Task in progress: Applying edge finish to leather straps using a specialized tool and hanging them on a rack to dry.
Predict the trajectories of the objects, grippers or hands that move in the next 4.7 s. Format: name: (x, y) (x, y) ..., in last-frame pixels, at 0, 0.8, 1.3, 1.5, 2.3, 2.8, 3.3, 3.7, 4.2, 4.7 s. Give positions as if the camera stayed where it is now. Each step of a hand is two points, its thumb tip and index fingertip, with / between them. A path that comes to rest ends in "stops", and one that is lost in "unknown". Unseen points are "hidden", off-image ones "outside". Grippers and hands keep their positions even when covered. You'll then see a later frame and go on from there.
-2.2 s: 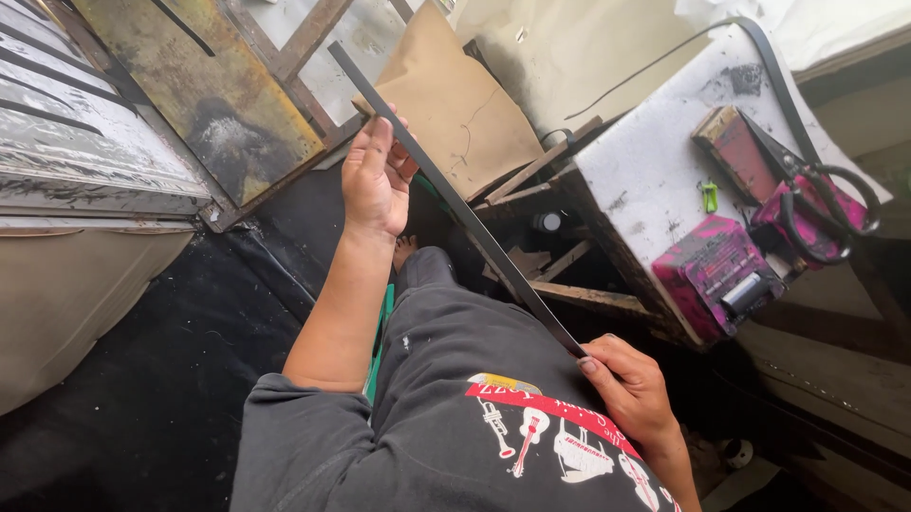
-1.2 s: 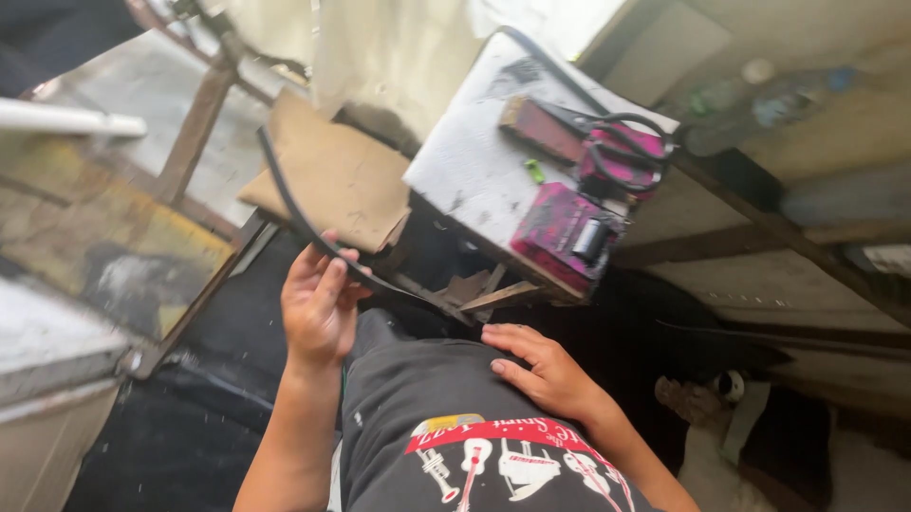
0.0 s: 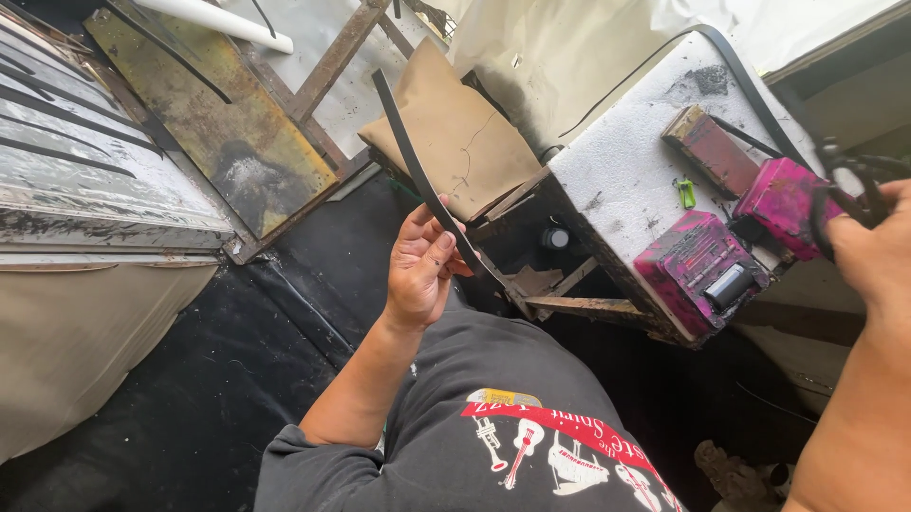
black leather strap: (440, 213) (442, 199) (425, 196) (443, 203) (566, 203) (615, 232) (640, 246) (650, 232) (634, 238) (627, 238)
large black scissors: (847, 196) (562, 296) (627, 352) (632, 363) (644, 376) (644, 364) (619, 359) (629, 359) (621, 357) (616, 352)
left hand: (448, 235)/(443, 198) (422, 181)/(412, 150) (375, 157)/(365, 133) (397, 163)/(367, 130) (555, 274)/(553, 217) (596, 305)/(601, 250) (628, 318)/(631, 263) (638, 309)/(642, 259) (625, 306)/(628, 260) (618, 304)/(620, 258)
right hand: (841, 214)/(870, 195) (516, 323)/(529, 309) (580, 373)/(596, 367) (587, 382)/(601, 374) (604, 380)/(619, 365) (610, 386)/(620, 349) (594, 383)/(603, 379) (603, 386)/(611, 395) (598, 379)/(606, 399) (596, 372)/(602, 399)

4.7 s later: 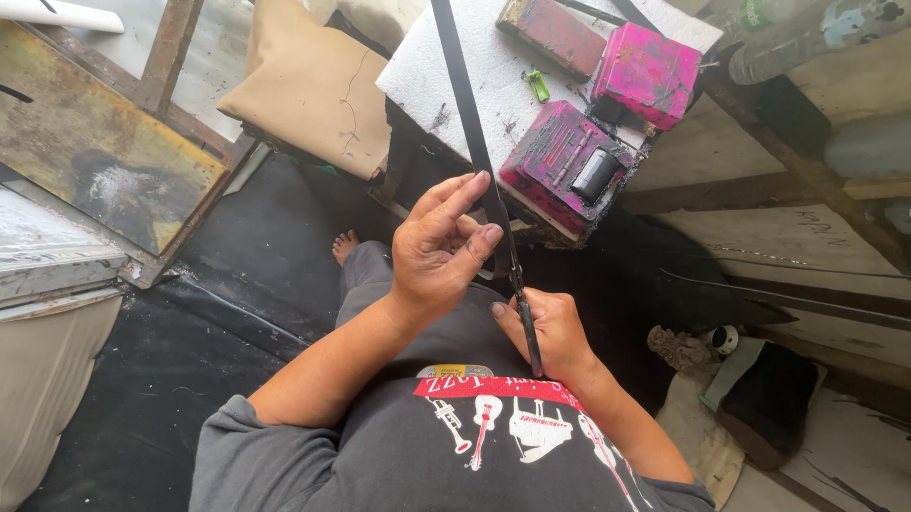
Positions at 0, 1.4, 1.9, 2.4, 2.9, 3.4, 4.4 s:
black leather strap: (480, 156) (492, 162) (490, 165) (494, 166) (502, 173) (499, 185) (500, 203)
left hand: (490, 230)/(478, 181) (495, 232)/(486, 180) (495, 235)/(488, 184) (494, 214)/(492, 176) (502, 225)/(498, 184) (497, 237)/(492, 192) (493, 226)/(489, 185)
right hand: (500, 304)/(513, 329) (495, 295)/(509, 315) (492, 289)/(508, 311) (497, 290)/(510, 309) (497, 283)/(513, 304) stops

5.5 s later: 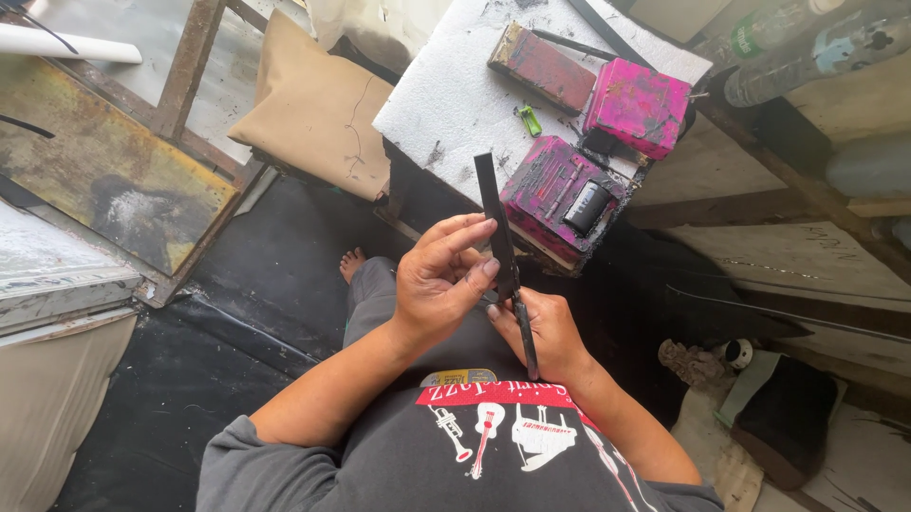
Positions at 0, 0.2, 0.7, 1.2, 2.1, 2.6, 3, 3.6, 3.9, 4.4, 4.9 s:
black leather strap: (503, 249) (502, 252) (491, 258) (496, 262) (495, 269) (500, 272) (492, 275) (446, 184) (464, 189) (471, 184) (471, 205)
large black scissors: (517, 300) (516, 300) (510, 295) (511, 298) (510, 306) (515, 307) (562, 283) (564, 330) (596, 376) (580, 367) (555, 362)
left hand: (493, 264)/(489, 224) (491, 265)/(486, 226) (478, 251)/(472, 212) (484, 257)/(478, 217) (483, 281)/(479, 242) (486, 288)/(485, 247) (486, 289)/(482, 244) (387, 69)/(358, 10) (372, 23)/outside (374, 115)/(365, 108) (489, 279)/(483, 241)
right hand: (492, 307)/(510, 329) (492, 308)/(511, 331) (487, 313)/(505, 332) (489, 308)/(507, 331) (483, 309)/(503, 330) (487, 307)/(504, 332) (513, 301)/(512, 306) (526, 352)/(526, 344) (559, 385)/(562, 377) (547, 368)/(559, 372) (530, 364)/(527, 354)

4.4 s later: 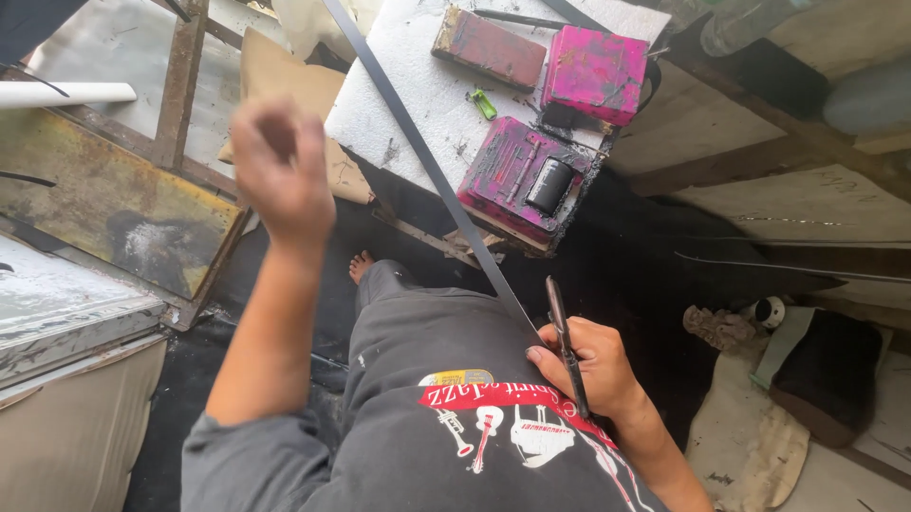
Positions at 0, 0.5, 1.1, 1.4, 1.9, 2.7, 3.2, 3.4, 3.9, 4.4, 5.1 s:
black leather strap: (434, 174) (433, 195) (412, 204) (417, 216) (430, 218) (445, 215) (437, 210) (441, 212) (443, 215) (442, 214) (446, 220)
large black scissors: (565, 346) (537, 343) (518, 278) (479, 295) (493, 313) (497, 314) (492, 302) stops
left hand: (315, 119)/(304, 113) (461, 267)/(453, 230) (439, 297)/(420, 228) (438, 268)/(411, 210) (448, 268)/(423, 215) (461, 271)/(442, 220) (445, 252)/(431, 209) (450, 254)/(430, 208) (453, 261)/(438, 217) (451, 256)/(431, 209) (456, 271)/(438, 222)
right hand: (532, 350)/(544, 352) (511, 347)/(509, 338) (488, 300)/(489, 290) (453, 325)/(466, 324) (464, 334)/(485, 343) (467, 323)/(492, 344) (472, 323)/(491, 340) (464, 327)/(481, 337) (467, 315)/(492, 338) (458, 316)/(482, 332) (457, 314)/(481, 335)

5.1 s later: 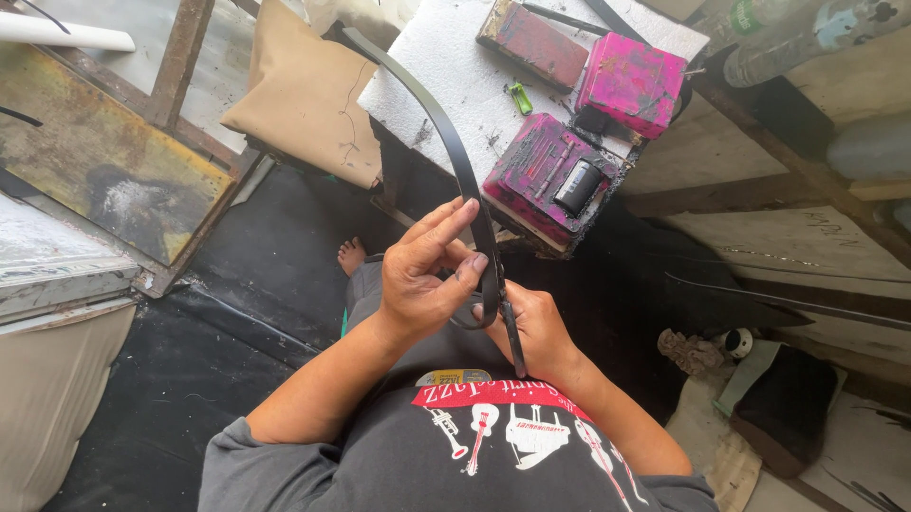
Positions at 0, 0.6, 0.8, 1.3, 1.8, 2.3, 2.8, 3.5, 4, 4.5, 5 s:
black leather strap: (477, 206) (466, 205) (472, 214) (473, 218) (470, 218) (474, 220) (472, 222) (474, 223) (472, 227) (473, 228) (456, 193)
large black scissors: (505, 302) (502, 303) (504, 304) (502, 306) (501, 302) (503, 300) (501, 296) (499, 297) (497, 295) (496, 291) (531, 280)
left hand: (479, 259)/(468, 207) (467, 242)/(449, 188) (473, 254)/(458, 201) (472, 261)/(459, 209) (461, 234)/(456, 198) (471, 253)/(457, 204) (468, 256)/(454, 208) (470, 254)/(458, 206) (467, 258)/(456, 212) (473, 273)/(462, 226) (441, 175)/(425, 116)
right hand: (472, 303)/(492, 328) (470, 310)/(489, 330) (470, 308)/(486, 327) (466, 307)/(485, 327) (469, 308)/(490, 327) (472, 304)/(490, 323) (467, 300)/(487, 320) (467, 304)/(480, 317) (463, 299)/(484, 320) (463, 292)/(478, 309) (496, 319)/(483, 316)

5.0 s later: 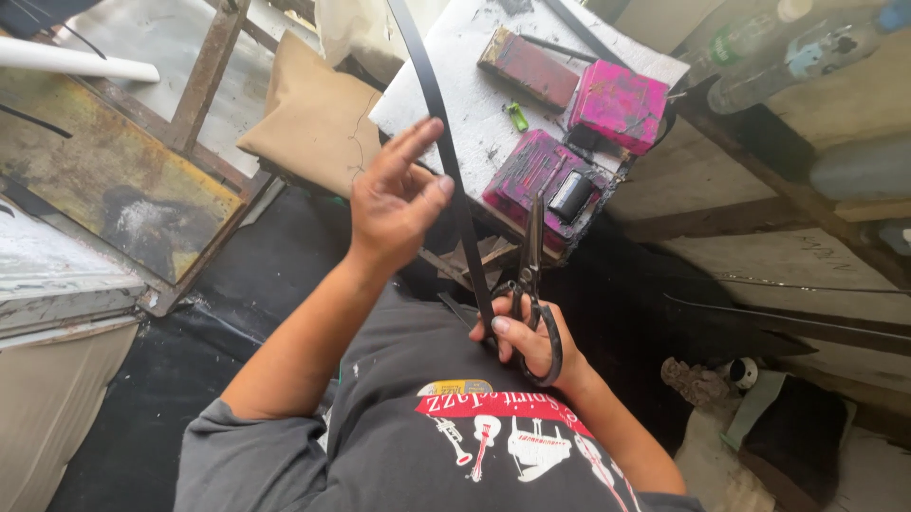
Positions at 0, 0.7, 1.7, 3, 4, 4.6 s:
black leather strap: (458, 199) (462, 175) (458, 186) (473, 187) (472, 195) (474, 202)
large black scissors: (530, 284) (536, 306) (530, 316) (506, 291) stops
left hand: (445, 180)/(431, 127) (436, 181)/(429, 174) (463, 223)/(448, 191) (481, 243)/(465, 185) (472, 229)/(466, 189) (475, 241)/(464, 194)
right hand: (495, 321)/(483, 320) (503, 331)/(502, 334) (509, 335)/(508, 333) (487, 321)/(501, 327) (493, 317)/(509, 336) (485, 310)/(501, 327)

